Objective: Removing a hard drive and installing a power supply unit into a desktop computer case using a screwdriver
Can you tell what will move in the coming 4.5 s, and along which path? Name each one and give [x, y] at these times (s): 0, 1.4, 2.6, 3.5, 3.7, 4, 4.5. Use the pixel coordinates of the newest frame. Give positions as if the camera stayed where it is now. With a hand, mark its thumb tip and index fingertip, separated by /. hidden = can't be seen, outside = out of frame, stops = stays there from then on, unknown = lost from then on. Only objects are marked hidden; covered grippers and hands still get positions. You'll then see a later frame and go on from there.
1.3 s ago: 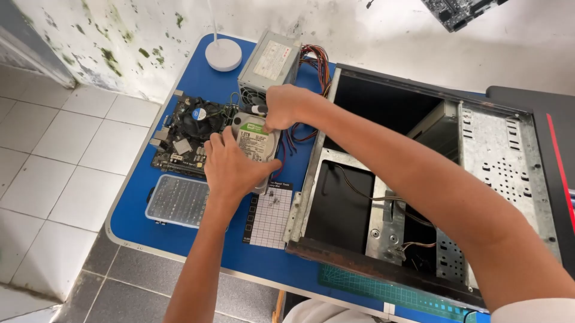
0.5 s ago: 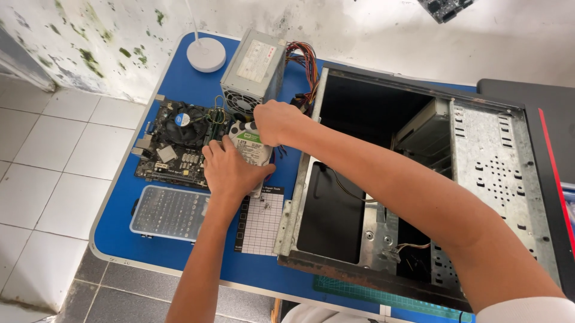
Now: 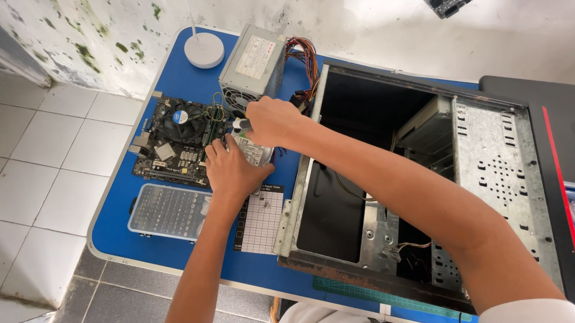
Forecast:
grey and white screwdriver: [246, 125] [332, 162] [431, 180] [539, 92] [542, 86] [567, 83] [561, 62]
left hand: [275, 167]/[227, 136] [304, 190]/[296, 160] [432, 163]/[439, 145] [441, 130]/[438, 128] [455, 127]/[438, 131] [429, 125]/[427, 122] [432, 135]/[432, 126]
right hand: [251, 130]/[258, 128] [311, 189]/[363, 167] [407, 197]/[431, 192] [518, 75]/[489, 106] [529, 64]/[490, 111] outside/[526, 94] [574, 34]/[536, 75]

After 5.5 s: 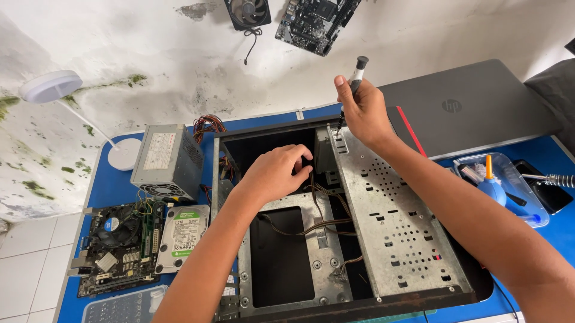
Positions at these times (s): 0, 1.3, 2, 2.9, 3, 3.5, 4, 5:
grey and white screwdriver: [350, 94] [341, 93] [340, 96] [342, 94] [343, 93] [334, 95] stops
left hand: [307, 169]/[308, 162] [309, 167]/[308, 166] [310, 167]/[309, 165] [342, 92]/[329, 76] [344, 87]/[339, 78] [342, 89]/[331, 82] [340, 81]/[337, 71] [343, 88]/[337, 86]
right hand: [339, 77]/[339, 101] [330, 94]/[341, 96] [329, 99]/[343, 93] [337, 91]/[344, 95] [338, 88]/[343, 94] [336, 97]/[328, 100] stops

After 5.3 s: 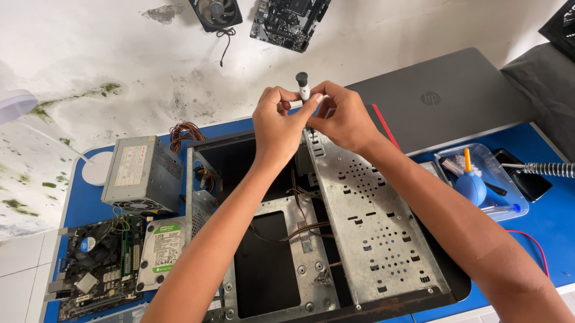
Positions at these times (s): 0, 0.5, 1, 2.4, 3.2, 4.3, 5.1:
left hand: [318, 96]/[301, 100] [313, 95]/[307, 92] [305, 98]/[304, 89] [315, 101]/[298, 88] [309, 102]/[307, 91] [313, 100]/[307, 92] [319, 101]/[310, 93]
right hand: [306, 109]/[309, 102] [308, 106]/[302, 110] [305, 114]/[301, 109] [306, 113]/[310, 107] [301, 119]/[307, 117] [305, 114]/[313, 112] [307, 120]/[307, 104]

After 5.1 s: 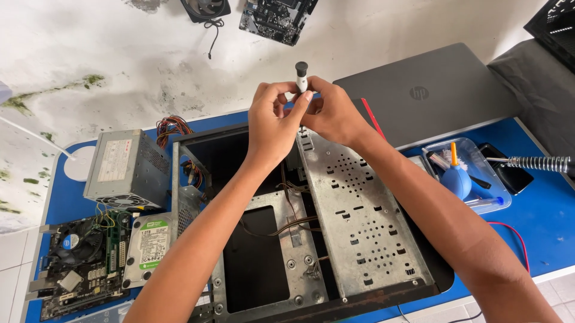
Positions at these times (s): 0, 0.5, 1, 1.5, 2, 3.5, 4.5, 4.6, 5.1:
grey and white screwdriver: [302, 94] [298, 92] [296, 99] [293, 98] [298, 91] [313, 81] [289, 107] [274, 123] [241, 169]
left hand: [308, 94]/[299, 85] [299, 93]/[299, 87] [308, 96]/[291, 87] [304, 94]/[289, 99] [297, 95]/[297, 83] [305, 124]/[303, 119] [256, 159]/[265, 150] [247, 170]/[254, 163] [220, 200]/[230, 192]
right hand: [296, 113]/[297, 97] [294, 114]/[291, 94] [297, 115]/[297, 98] [293, 116]/[292, 99] [297, 112]/[289, 101] [298, 92]/[299, 94] [274, 113]/[271, 115] [260, 131]/[260, 135] [230, 187]/[231, 185]

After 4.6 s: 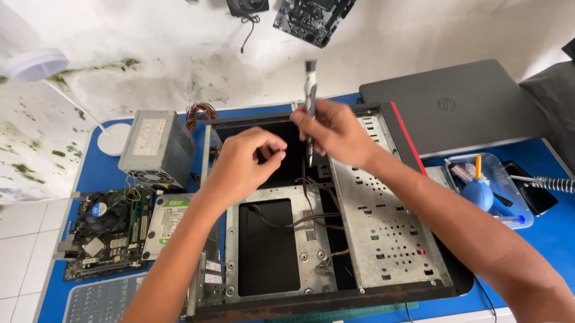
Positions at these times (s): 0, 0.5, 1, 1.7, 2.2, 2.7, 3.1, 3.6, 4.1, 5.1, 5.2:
grey and white screwdriver: [310, 111] [274, 152] [227, 200] [152, 241] [163, 252] [162, 249] [163, 248] [163, 247] [165, 239] [172, 183] [172, 178]
left hand: [279, 153]/[286, 148] [251, 178]/[261, 173] [173, 225]/[179, 215] [175, 267]/[180, 254] [198, 269]/[195, 259] [198, 268]/[197, 263] [198, 269]/[194, 261] [153, 263]/[149, 246] [138, 256]/[137, 237] [170, 157]/[116, 143] [169, 157]/[117, 145]
right hand: [297, 117]/[295, 122] [263, 167]/[262, 166] [217, 216]/[223, 218] [167, 244]/[156, 234] [161, 265]/[169, 242] [163, 262]/[170, 242] [163, 260]/[172, 240] [161, 261]/[172, 240] [162, 255]/[174, 231] [175, 189]/[187, 181] [174, 184]/[187, 177]

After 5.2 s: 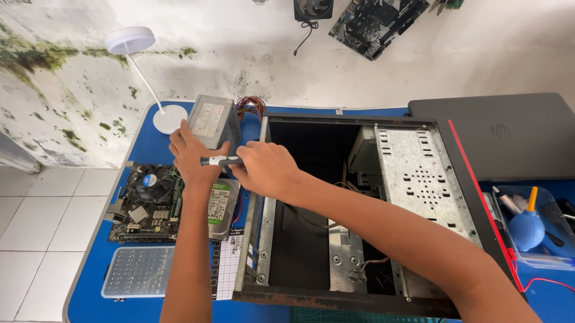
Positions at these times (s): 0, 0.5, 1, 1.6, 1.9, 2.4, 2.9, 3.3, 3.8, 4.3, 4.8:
grey and white screwdriver: [233, 161] [234, 154] [236, 153] [263, 112] [282, 87] [314, 80] [353, 90] [391, 94] [410, 94] [416, 84] [425, 122]
grey power supply unit with cables: [210, 130] [211, 128] [212, 124] [200, 116] [200, 95] [252, 104] [298, 118] [328, 119] [353, 132] [371, 143] [371, 102]
left hand: [226, 142]/[183, 123] [221, 135]/[185, 121] [225, 128]/[185, 115] [216, 127]/[159, 109] [222, 122]/[154, 90] [268, 140]/[218, 104] [307, 164]/[306, 141] [322, 169]/[321, 148] [338, 185]/[330, 150] [372, 195]/[349, 134] [382, 127]/[312, 75]
right hand: [234, 166]/[245, 162] [237, 158]/[249, 159] [238, 156]/[246, 155] [248, 114]/[252, 133] [257, 74]/[255, 101] [282, 62]/[286, 99] [324, 90]/[326, 112] [365, 96]/[353, 114] [397, 101]/[380, 128] [425, 74]/[363, 117] [431, 104]/[390, 135]

